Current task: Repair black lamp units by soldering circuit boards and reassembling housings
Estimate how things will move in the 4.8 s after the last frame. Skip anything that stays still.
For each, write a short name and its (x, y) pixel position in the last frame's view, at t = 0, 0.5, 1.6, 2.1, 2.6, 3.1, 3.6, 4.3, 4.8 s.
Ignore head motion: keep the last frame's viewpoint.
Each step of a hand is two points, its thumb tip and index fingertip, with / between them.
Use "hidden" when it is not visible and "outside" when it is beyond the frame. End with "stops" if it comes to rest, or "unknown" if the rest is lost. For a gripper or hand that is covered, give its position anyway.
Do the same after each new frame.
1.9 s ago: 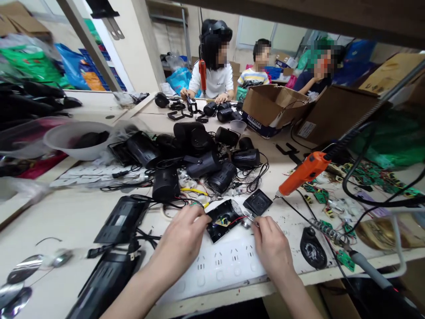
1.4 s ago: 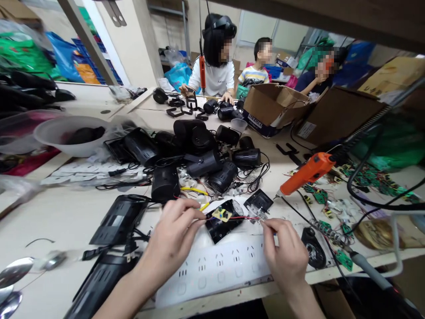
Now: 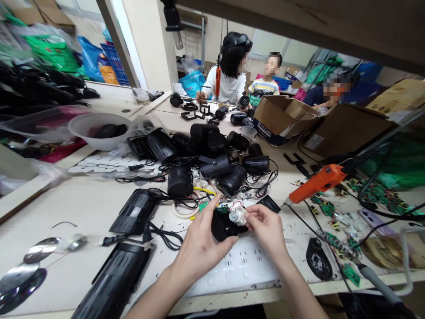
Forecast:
left hand: (230, 235)/(219, 195) (232, 239)/(222, 216) (235, 243)/(220, 215) (236, 242)/(220, 215) (235, 243)/(221, 216) stops
right hand: (245, 213)/(244, 214) (244, 213)/(244, 215) (243, 219)/(243, 220) (243, 220)/(243, 221) (243, 221)/(244, 222) (242, 221)/(244, 223) (242, 222)/(244, 225) stops

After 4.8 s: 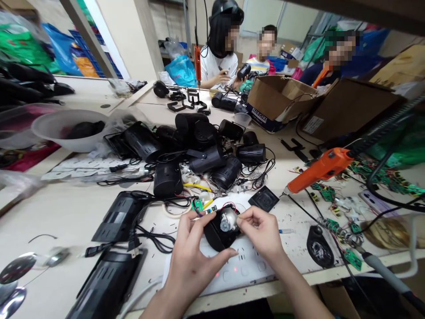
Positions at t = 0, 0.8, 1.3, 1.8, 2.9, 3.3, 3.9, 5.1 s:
left hand: (231, 245)/(214, 215) (233, 245)/(214, 213) (235, 247)/(215, 212) (236, 249)/(213, 209) (236, 247)/(210, 210) (236, 243)/(209, 207) (233, 240)/(207, 207) (233, 244)/(212, 208)
right hand: (239, 219)/(238, 223) (237, 218)/(238, 222) (239, 221)/(240, 224) (240, 221)/(239, 225) (238, 224)/(236, 225) (240, 224)/(236, 221) (237, 220)/(228, 218) (242, 225)/(231, 220)

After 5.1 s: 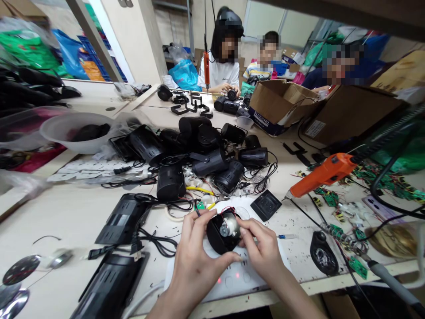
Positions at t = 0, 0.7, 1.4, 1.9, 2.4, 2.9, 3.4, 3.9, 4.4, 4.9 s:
open black lamp housing: (222, 232) (222, 232) (220, 233) (222, 234) (226, 234) (226, 235) (230, 229) (231, 222) stops
left hand: (236, 248)/(215, 212) (237, 249)/(215, 214) (233, 249)/(211, 212) (238, 253)/(213, 215) (240, 254)/(221, 215) (242, 254)/(221, 215) (243, 251)/(223, 212) (230, 244)/(223, 207) (229, 242)/(233, 208) (231, 246)/(238, 214)
right hand: (245, 229)/(234, 224) (243, 229)/(232, 223) (241, 231)/(229, 221) (246, 233)/(231, 224) (248, 230)/(236, 223) (248, 231)/(236, 223) (248, 230)/(242, 221) (243, 227)/(235, 219) (245, 230)/(235, 217) (240, 228)/(237, 232)

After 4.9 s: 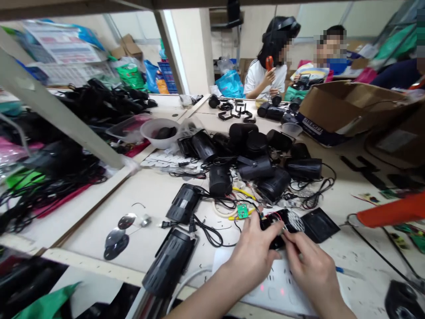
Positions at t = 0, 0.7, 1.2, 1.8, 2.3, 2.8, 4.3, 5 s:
open black lamp housing: (276, 228) (274, 229) (275, 230) (280, 232) (278, 230) (276, 226) (283, 227) (287, 222)
small silver motor with white gear: (277, 227) (276, 227) (277, 228) (278, 227) (278, 227) (278, 227) (278, 227) (285, 222)
black power cord with plug: (209, 233) (209, 233) (212, 201) (231, 209) (259, 206) (227, 244) (214, 250) (238, 238)
left hand: (274, 255)/(283, 223) (210, 218)/(213, 205) (201, 199)/(204, 196) (218, 207)/(212, 205) (234, 202)/(225, 198) (220, 227)/(227, 216) (265, 232)/(267, 232) (283, 229)/(280, 219)
right hand: (288, 239)/(283, 241) (288, 239)/(280, 236) (291, 244)/(282, 232) (298, 248)/(288, 235) (281, 240)/(268, 235) (284, 243)/(268, 223) (276, 251)/(271, 240) (292, 252)/(278, 242)

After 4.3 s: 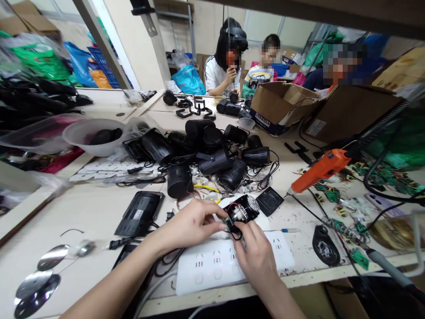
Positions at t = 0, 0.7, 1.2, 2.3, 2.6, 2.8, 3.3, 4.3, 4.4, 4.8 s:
open black lamp housing: (240, 212) (244, 206) (200, 198) (179, 210) (187, 211) (188, 210) (190, 207) (189, 205) (189, 204) (192, 208)
small silver motor with white gear: (240, 213) (243, 207) (200, 203) (182, 217) (189, 217) (190, 217) (192, 213) (188, 209) stops
black power cord with plug: (174, 253) (200, 233) (205, 242) (188, 252) (193, 253) (196, 252) (200, 248) (192, 255) stops
left hand: (224, 220)/(227, 220) (241, 213)/(240, 205) (209, 214)/(203, 201) (183, 224)/(178, 210) (191, 223)/(185, 212) (193, 222)/(187, 211) (194, 219)/(188, 209) (193, 216)/(194, 204) (194, 216)/(196, 205) (195, 215)/(199, 206)
right hand: (237, 234)/(233, 226) (249, 231)/(238, 225) (220, 243)/(225, 227) (210, 227)/(195, 222) (210, 234)/(199, 231) (211, 228)/(200, 229) (207, 224)/(201, 226) (210, 228)/(199, 222) (211, 228)/(200, 222) (214, 227)/(204, 223)

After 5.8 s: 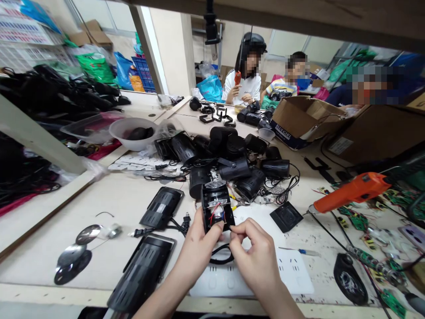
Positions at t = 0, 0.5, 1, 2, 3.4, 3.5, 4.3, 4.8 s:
open black lamp housing: (217, 207) (218, 207) (217, 207) (221, 203) (229, 222) (229, 221) (253, 228) (250, 226)
left hand: (222, 220)/(217, 210) (223, 220)/(217, 208) (221, 217)/(214, 203) (226, 216)/(224, 206) (233, 240)/(236, 216) (228, 234)/(234, 215) (250, 223)/(255, 215) (246, 221)/(252, 215)
right hand: (240, 233)/(232, 238) (242, 226)/(233, 228) (235, 230)/(232, 224) (239, 231)/(229, 225) (233, 230)/(224, 230) (238, 233)/(222, 230) (257, 224)/(251, 226) (253, 223)/(248, 226)

